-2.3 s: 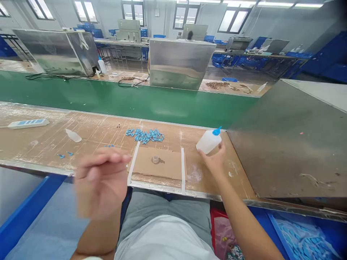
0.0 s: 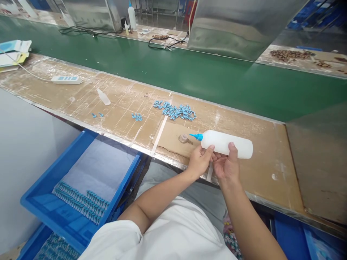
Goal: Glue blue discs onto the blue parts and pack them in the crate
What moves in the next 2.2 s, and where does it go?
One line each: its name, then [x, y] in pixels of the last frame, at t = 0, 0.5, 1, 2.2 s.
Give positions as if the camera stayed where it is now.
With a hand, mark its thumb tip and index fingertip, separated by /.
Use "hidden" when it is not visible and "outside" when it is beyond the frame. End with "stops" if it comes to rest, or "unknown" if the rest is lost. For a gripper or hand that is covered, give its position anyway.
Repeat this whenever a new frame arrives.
large white glue bottle with blue nozzle: [225, 144] [223, 144] [222, 143] [289, 124]

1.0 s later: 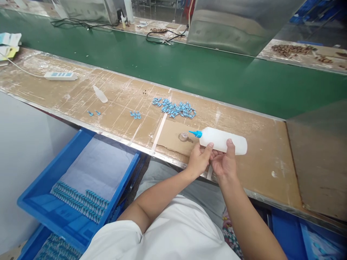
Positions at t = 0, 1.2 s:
large white glue bottle with blue nozzle: [222, 141] [292, 122]

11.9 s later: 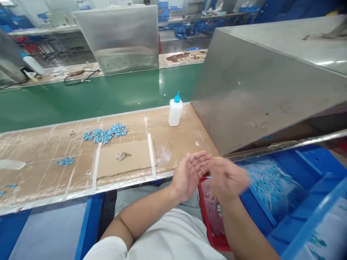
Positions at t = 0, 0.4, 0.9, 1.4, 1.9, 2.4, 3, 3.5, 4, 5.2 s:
small blue disc: hidden hidden [121, 150] [116, 160] [106, 165] [103, 167] [95, 167] [99, 169] [105, 169] [102, 171]
small blue plastic part: hidden hidden hidden hidden hidden [127, 130] [134, 128] [133, 136] [117, 154] [102, 167]
handful of blue discs: hidden hidden [111, 172] [107, 172] [104, 177] [103, 182] [95, 183] [99, 185] [106, 186] [102, 188]
left hand: [189, 153]/[204, 153] [139, 152]/[142, 152] [108, 157]/[113, 150] [111, 164]/[120, 155] [101, 165]/[109, 159] [101, 168]/[102, 165] [95, 170]/[94, 166] [99, 171]/[98, 167] [105, 173]/[104, 169] [99, 174]/[104, 168]
right hand: [194, 160]/[195, 170] [130, 157]/[138, 159] [115, 147]/[120, 150] [116, 161]/[120, 141] [120, 154]/[123, 152] [127, 131]/[130, 130] [133, 130]/[134, 128] [132, 137]/[134, 135] [120, 154]/[116, 154] [104, 169]/[105, 163]

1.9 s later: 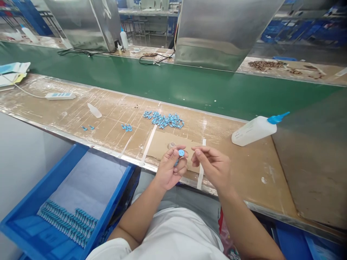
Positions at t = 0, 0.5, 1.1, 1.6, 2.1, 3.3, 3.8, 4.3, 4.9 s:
small blue disc: [181, 152] [165, 149] [156, 145] [158, 148] [161, 152] [166, 154] [167, 155] [168, 156] [165, 157]
small blue plastic part: hidden [182, 123] [189, 123] [192, 132] [174, 143] [172, 153] [172, 154] [172, 155] [170, 156]
handful of blue discs: [176, 163] [161, 162] [153, 159] [154, 162] [159, 166] [164, 169] [164, 171] [161, 168] [158, 164]
left hand: [178, 151]/[183, 148] [163, 149]/[164, 147] [156, 148]/[156, 143] [158, 150]/[158, 146] [161, 154]/[161, 150] [167, 155]/[168, 151] [168, 156]/[169, 152] stops
right hand: [198, 149]/[195, 147] [183, 123]/[185, 124] [189, 125]/[190, 124] [192, 133]/[192, 131] [177, 144]/[174, 142] [176, 155]/[177, 149] [176, 158]/[178, 150] [175, 159]/[176, 152] [172, 160]/[173, 155]

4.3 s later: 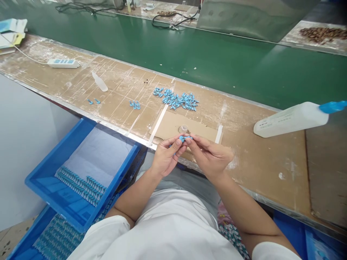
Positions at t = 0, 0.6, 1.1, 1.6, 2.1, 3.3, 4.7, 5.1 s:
small blue disc: [182, 139] [180, 139] [178, 142] [170, 146] [141, 125] [143, 112] stops
small blue plastic part: [188, 138] [186, 138] [184, 137] [176, 140] [145, 120] [143, 111] stops
small blue disc: hidden hidden hidden hidden hidden [133, 153] [155, 137] [156, 138]
handful of blue discs: [171, 150] [168, 146] [166, 147] [161, 149] [136, 153] hidden [150, 150] [150, 151]
left hand: [181, 140]/[180, 136] [180, 141]/[179, 136] [178, 142]/[178, 138] [171, 144]/[168, 142] [134, 138]/[140, 137] [133, 138]/[142, 135] [155, 137]/[155, 134] [155, 139]/[154, 134]
right hand: [189, 143]/[192, 135] [185, 143]/[187, 138] [184, 142]/[190, 134] [171, 142]/[176, 134] [143, 122]/[148, 117] [136, 153]/[130, 149] [174, 116]/[176, 113] [172, 109]/[172, 107]

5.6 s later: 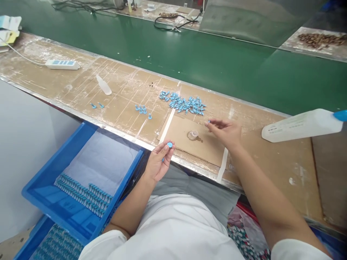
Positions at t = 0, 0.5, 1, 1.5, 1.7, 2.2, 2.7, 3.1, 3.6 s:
small blue disc: [170, 145] [174, 146] [177, 144] [186, 145] [186, 146] [186, 146] [184, 147] [184, 149] [179, 143]
small blue plastic part: [209, 122] [199, 130] [203, 129] [195, 144] [194, 145] [192, 146] [190, 147] [191, 147] [186, 140]
handful of blue discs: [163, 159] [168, 161] [170, 159] hidden hidden hidden hidden [172, 154] [167, 159]
left hand: [168, 146]/[168, 142] [173, 147]/[173, 144] [175, 146]/[175, 141] [185, 145]/[185, 142] [184, 146]/[184, 143] [185, 147]/[184, 144] [184, 149]/[182, 144] [184, 152]/[180, 145] [167, 143]/[173, 142]
right hand: [205, 124]/[207, 122] [201, 133]/[200, 130] [205, 131]/[206, 128] [196, 149]/[200, 142] [195, 150]/[200, 142] [192, 151]/[197, 143] [189, 151]/[193, 146] [189, 152]/[194, 144] [183, 142]/[186, 137]

